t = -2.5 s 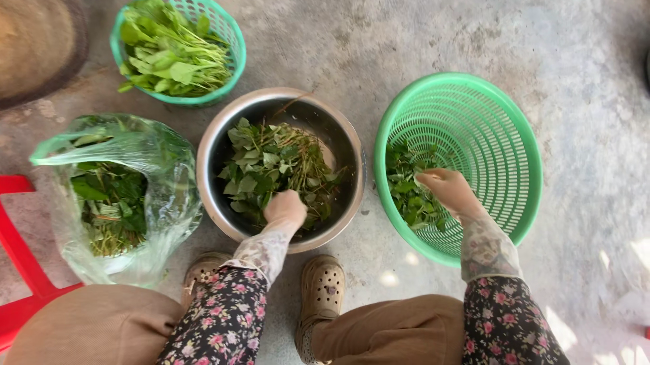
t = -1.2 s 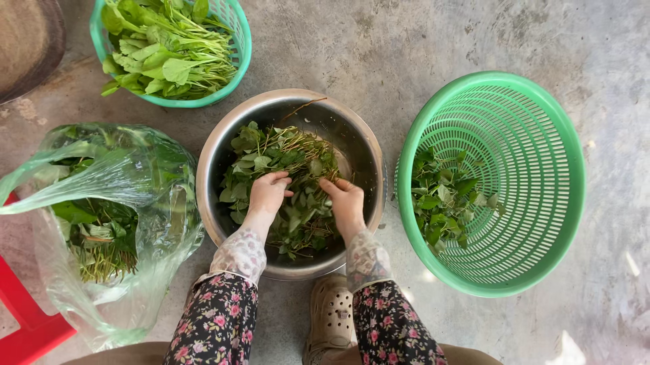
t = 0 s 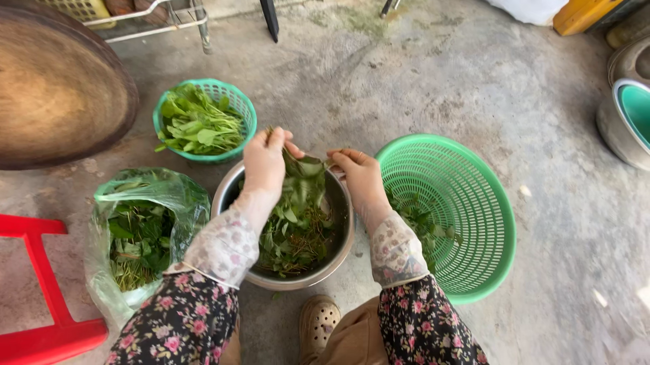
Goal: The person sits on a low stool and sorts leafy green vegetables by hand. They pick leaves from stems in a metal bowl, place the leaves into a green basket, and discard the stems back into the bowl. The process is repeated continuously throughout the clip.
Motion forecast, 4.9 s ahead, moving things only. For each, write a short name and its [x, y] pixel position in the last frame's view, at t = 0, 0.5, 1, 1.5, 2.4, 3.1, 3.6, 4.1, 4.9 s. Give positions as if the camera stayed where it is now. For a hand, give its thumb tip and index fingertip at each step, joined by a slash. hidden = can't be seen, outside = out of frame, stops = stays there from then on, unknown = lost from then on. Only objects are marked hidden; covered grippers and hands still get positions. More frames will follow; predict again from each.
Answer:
bunch of leafy green stems: [297, 174] [304, 176] [298, 180] [292, 178] [206, 207] [222, 214] [296, 203] [287, 182] [290, 185]
single leafy sprig: hidden hidden hidden hidden [298, 212] [337, 204] [331, 187] [306, 185] [306, 187]
left hand: [281, 134]/[293, 141] [313, 157]/[309, 156] [310, 165]/[306, 167] [299, 156]/[298, 157] [263, 181]/[262, 183] [289, 204]/[287, 205] [321, 194]/[318, 190] [305, 163]/[305, 161] [300, 155]/[298, 152]
right hand: [337, 157]/[328, 156] [328, 169]/[326, 169] [314, 181]/[312, 180] [317, 181]/[312, 182] [304, 213]/[301, 214] [332, 179]/[332, 182] [334, 181]/[333, 175] [315, 174]/[308, 174] [322, 164]/[316, 168]

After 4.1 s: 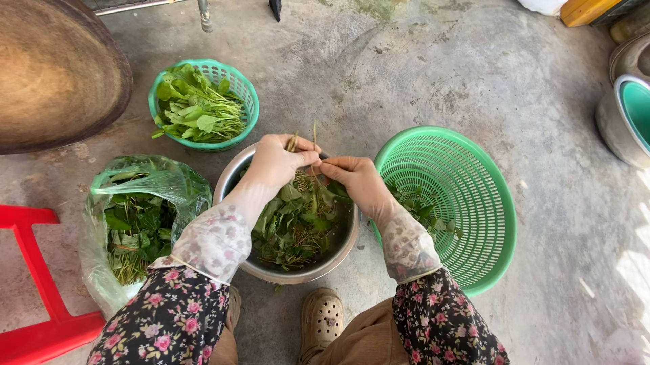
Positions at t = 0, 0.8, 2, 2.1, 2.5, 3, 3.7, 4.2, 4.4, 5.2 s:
bunch of leafy green stems: [297, 174] [299, 177] [297, 192] [300, 189] [302, 188] [307, 181] [307, 181] [309, 180] [312, 180] [304, 173]
handful of plucked green leaves: hidden [343, 184] [350, 186] [344, 188] [342, 187] [339, 185] [335, 171] [342, 165] [340, 166] [333, 162]
left hand: [316, 155]/[316, 152] [311, 146]/[309, 143] [321, 144]/[316, 162] [317, 141]/[314, 163] [318, 145]/[322, 160] [321, 150]/[321, 156] [319, 161]/[316, 164] [326, 157]/[322, 160] [325, 163]/[316, 164] [318, 151]/[312, 155]
right hand: [326, 167]/[319, 166] [334, 156]/[327, 160] [337, 167]/[335, 166] [327, 172]/[324, 171] [307, 175]/[305, 172] [326, 162]/[323, 163] [321, 175]/[322, 178] [326, 167]/[330, 163] [328, 169]/[333, 162] [334, 160]/[337, 160]

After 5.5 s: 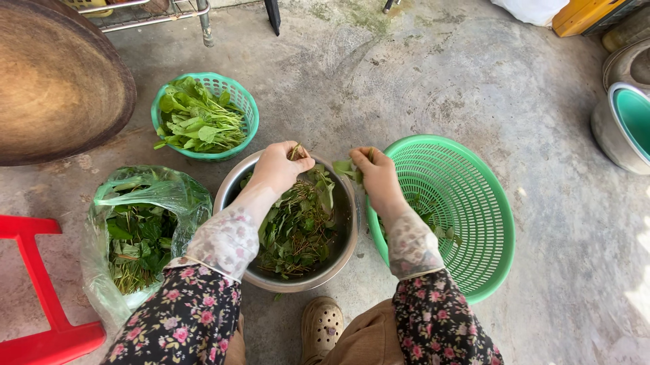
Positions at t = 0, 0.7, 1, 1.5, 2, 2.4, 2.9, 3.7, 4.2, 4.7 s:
bunch of leafy green stems: [299, 180] [300, 181] [288, 179] [290, 184] [287, 194] [315, 208] [302, 191] [294, 191] [302, 189] [301, 195]
handful of plucked green leaves: [349, 168] [341, 188] [338, 184] [345, 177] [387, 203] [408, 221] stops
left hand: [313, 161]/[306, 162] [313, 161]/[307, 160] [319, 161]/[313, 156] [333, 173]/[327, 167] [336, 187]/[331, 181] [341, 196]/[330, 197] [301, 138]/[314, 155] [310, 157]/[309, 157] [316, 161]/[310, 159] [313, 173]/[310, 166]
right hand: [354, 152]/[350, 155] [324, 177]/[323, 176] [323, 176]/[324, 177] [339, 173]/[344, 176] [382, 184]/[377, 186] [415, 207]/[429, 202] [310, 197]/[313, 190] [307, 197]/[310, 192] [310, 181]/[312, 177] [324, 178]/[325, 176]

